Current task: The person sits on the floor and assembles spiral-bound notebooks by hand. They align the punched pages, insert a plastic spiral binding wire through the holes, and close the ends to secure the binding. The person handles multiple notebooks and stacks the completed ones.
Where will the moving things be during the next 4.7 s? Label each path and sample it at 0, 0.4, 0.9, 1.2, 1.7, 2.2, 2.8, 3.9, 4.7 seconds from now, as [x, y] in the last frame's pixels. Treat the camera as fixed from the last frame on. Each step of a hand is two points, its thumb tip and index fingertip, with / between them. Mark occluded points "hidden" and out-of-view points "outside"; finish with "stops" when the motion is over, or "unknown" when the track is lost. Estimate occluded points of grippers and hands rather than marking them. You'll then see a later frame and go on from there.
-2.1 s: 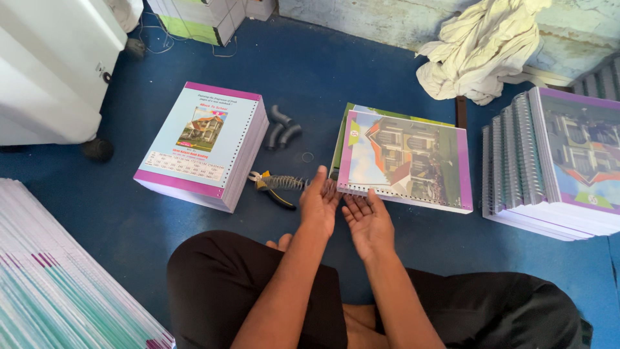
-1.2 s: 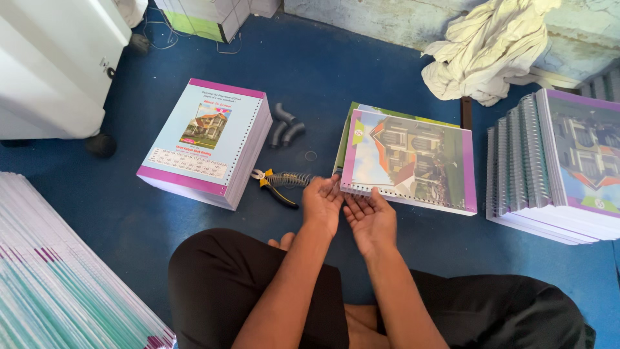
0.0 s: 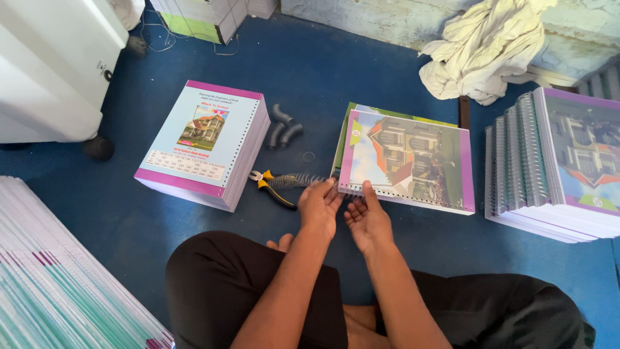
left hand: [329, 181]/[324, 182] [325, 174]/[326, 177] [332, 175]/[324, 182] [326, 173]/[324, 175] [332, 176]/[324, 180] [322, 180]/[323, 175] [327, 174]/[326, 177] [333, 181]/[330, 179] [339, 175]/[336, 181]
right hand: [367, 184]/[359, 192] [361, 193]/[361, 189] [366, 187]/[357, 188] [359, 193]/[361, 188] [367, 185]/[356, 193] [382, 187]/[362, 196] [366, 192]/[363, 192] [377, 185]/[360, 195] [372, 189]/[372, 187]

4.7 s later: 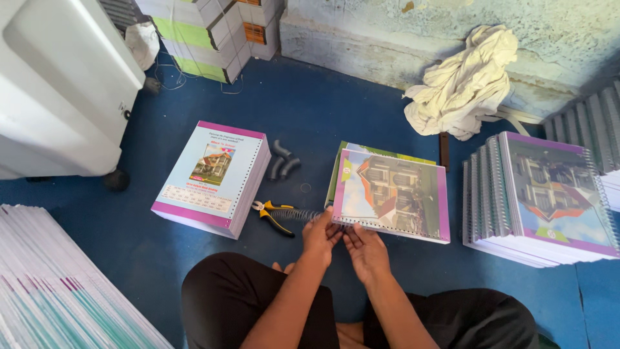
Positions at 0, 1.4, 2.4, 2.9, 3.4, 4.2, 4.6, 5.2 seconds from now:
left hand: [330, 211]/[328, 215] [328, 208]/[322, 209] [324, 203]/[321, 210] [324, 209]/[319, 207] [318, 203]/[321, 204] [326, 203]/[325, 208] [325, 212]/[322, 208] [322, 211]/[316, 206]
right hand: [358, 224]/[359, 221] [359, 215]/[349, 222] [368, 221]/[358, 220] [372, 215]/[357, 228] [359, 225]/[360, 221] [368, 221]/[356, 223] [372, 218]/[357, 227] [364, 222]/[360, 226]

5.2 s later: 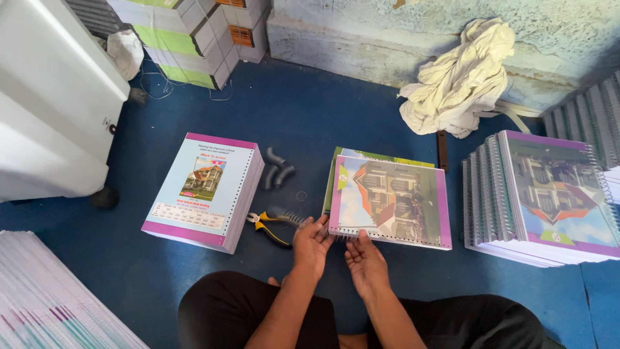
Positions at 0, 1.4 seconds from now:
right hand: [363, 233]/[358, 237] [350, 235]/[349, 234]

